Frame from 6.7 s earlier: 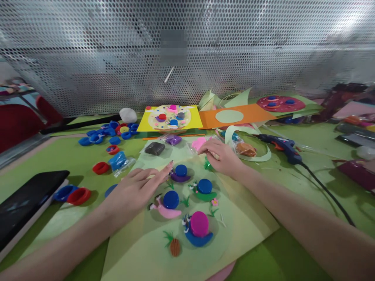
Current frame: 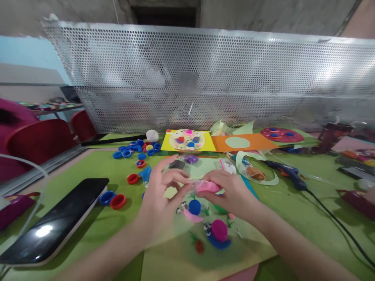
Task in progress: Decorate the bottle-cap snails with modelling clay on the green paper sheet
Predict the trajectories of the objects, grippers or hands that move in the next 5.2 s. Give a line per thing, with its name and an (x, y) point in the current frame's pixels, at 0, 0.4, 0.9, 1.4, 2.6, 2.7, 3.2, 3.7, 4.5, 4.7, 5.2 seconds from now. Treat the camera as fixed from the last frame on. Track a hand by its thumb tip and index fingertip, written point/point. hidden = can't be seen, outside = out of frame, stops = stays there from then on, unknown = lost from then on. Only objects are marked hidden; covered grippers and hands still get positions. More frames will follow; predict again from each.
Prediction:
bag of pink clay: (206, 187) (207, 186) (207, 190) (208, 184) (206, 189) (206, 189) (210, 186) (210, 191) (209, 198) (210, 198) (219, 167)
small lump of pink clay: hidden hidden hidden hidden hidden hidden (171, 164) (180, 171) (187, 185) (188, 186) (186, 176)
left hand: (189, 183)/(182, 165) (193, 189)/(183, 154) (195, 188)/(182, 150) (190, 176)/(176, 156) (190, 188)/(188, 156) (191, 189)/(188, 155) (178, 164)/(165, 143) (185, 171)/(188, 165) (198, 190)/(195, 182) (199, 191)/(197, 183) (191, 178)/(188, 166)
right hand: (198, 193)/(203, 190) (199, 193)/(206, 195) (200, 196)/(211, 202) (202, 189)/(220, 195) (199, 196)/(205, 201) (200, 197)/(200, 195) (201, 192)/(202, 189) (204, 181)/(207, 187) (205, 182)/(203, 193) (206, 182)/(201, 192) (223, 156)/(216, 158)

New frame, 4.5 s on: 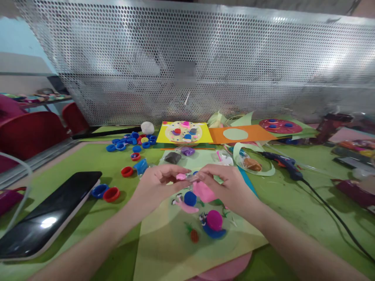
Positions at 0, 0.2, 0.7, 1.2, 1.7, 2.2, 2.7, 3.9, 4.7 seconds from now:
bag of pink clay: (203, 190) (204, 190) (215, 159) (214, 155) stops
small lump of pink clay: (181, 177) (182, 178) (180, 168) hidden hidden hidden (197, 170) hidden hidden
left hand: (191, 182)/(189, 174) (193, 183)/(191, 175) (185, 170)/(182, 158) (192, 178)/(187, 158) (192, 180)/(184, 161) (195, 182)/(179, 157) (186, 171)/(179, 155) (182, 173)/(179, 158) (185, 181)/(187, 162)
right hand: (199, 174)/(197, 185) (200, 173)/(195, 184) (219, 147)/(213, 150) (191, 191)/(185, 180) (196, 182)/(186, 181) (193, 186)/(188, 185) (199, 170)/(193, 169) (205, 171)/(199, 173) (207, 176)/(200, 181)

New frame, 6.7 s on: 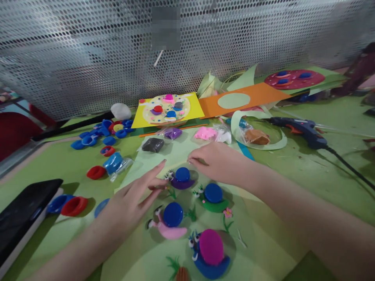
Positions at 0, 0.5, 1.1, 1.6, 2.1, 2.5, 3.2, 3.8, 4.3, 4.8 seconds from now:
small lump of pink clay: hidden hidden hidden hidden hidden (170, 169) (161, 190) (160, 198) (157, 196) (174, 176)
left hand: (160, 189)/(165, 161) (158, 197)/(163, 165) (155, 195)/(161, 165) (161, 210)/(163, 198) (143, 222)/(155, 206) (138, 201)/(151, 205) (160, 193)/(139, 154) (154, 203)/(157, 162) (154, 195)/(149, 160) (152, 188)/(148, 157)
right hand: (195, 159)/(201, 169) (194, 159)/(199, 169) (193, 157)/(191, 164) (172, 197)/(161, 205) (162, 217)/(160, 220) (170, 171)/(169, 175) (162, 195)/(155, 189) (162, 202)/(161, 200) (161, 200)/(154, 205) (166, 181)/(172, 182)

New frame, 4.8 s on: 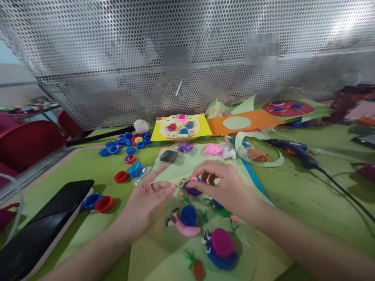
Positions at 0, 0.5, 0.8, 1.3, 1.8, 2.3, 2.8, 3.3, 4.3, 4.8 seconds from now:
small lump of pink clay: (194, 180) hidden hidden hidden hidden (200, 183) stops
left hand: (179, 187)/(169, 165) (177, 186)/(168, 166) (174, 182)/(168, 166) (176, 186)/(169, 167) (174, 192)/(178, 172) (179, 194)/(179, 172) (179, 195)/(178, 174) (180, 194)/(179, 173) (181, 197)/(177, 174) (179, 197)/(178, 172)
right hand: (189, 182)/(192, 184) (193, 171)/(197, 175) (197, 165)/(198, 170) (197, 169)/(197, 173) (199, 169)/(199, 175) (199, 181)/(201, 188) stops

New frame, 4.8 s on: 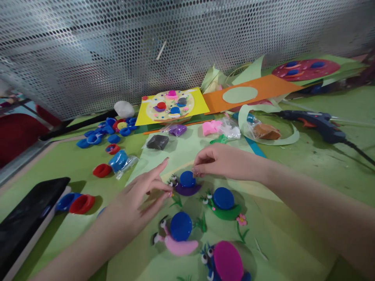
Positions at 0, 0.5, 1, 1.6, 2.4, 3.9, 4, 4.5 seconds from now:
small lump of pink clay: (196, 173) (196, 172) (196, 172) (197, 172) (173, 189) (180, 176) (183, 172) (181, 181)
left hand: (168, 192)/(166, 161) (155, 198)/(169, 163) (153, 203)/(171, 166) (156, 201)/(167, 162) (173, 206)/(172, 191) (144, 187)/(143, 157) (146, 188)/(145, 159) (153, 191)/(158, 188)
right hand: (193, 170)/(196, 177) (194, 170)/(196, 178) (193, 170)/(196, 178) (193, 170)/(196, 178) (167, 206)/(173, 203) (172, 166)/(180, 171) (173, 172)/(182, 172) (174, 174)/(173, 178)

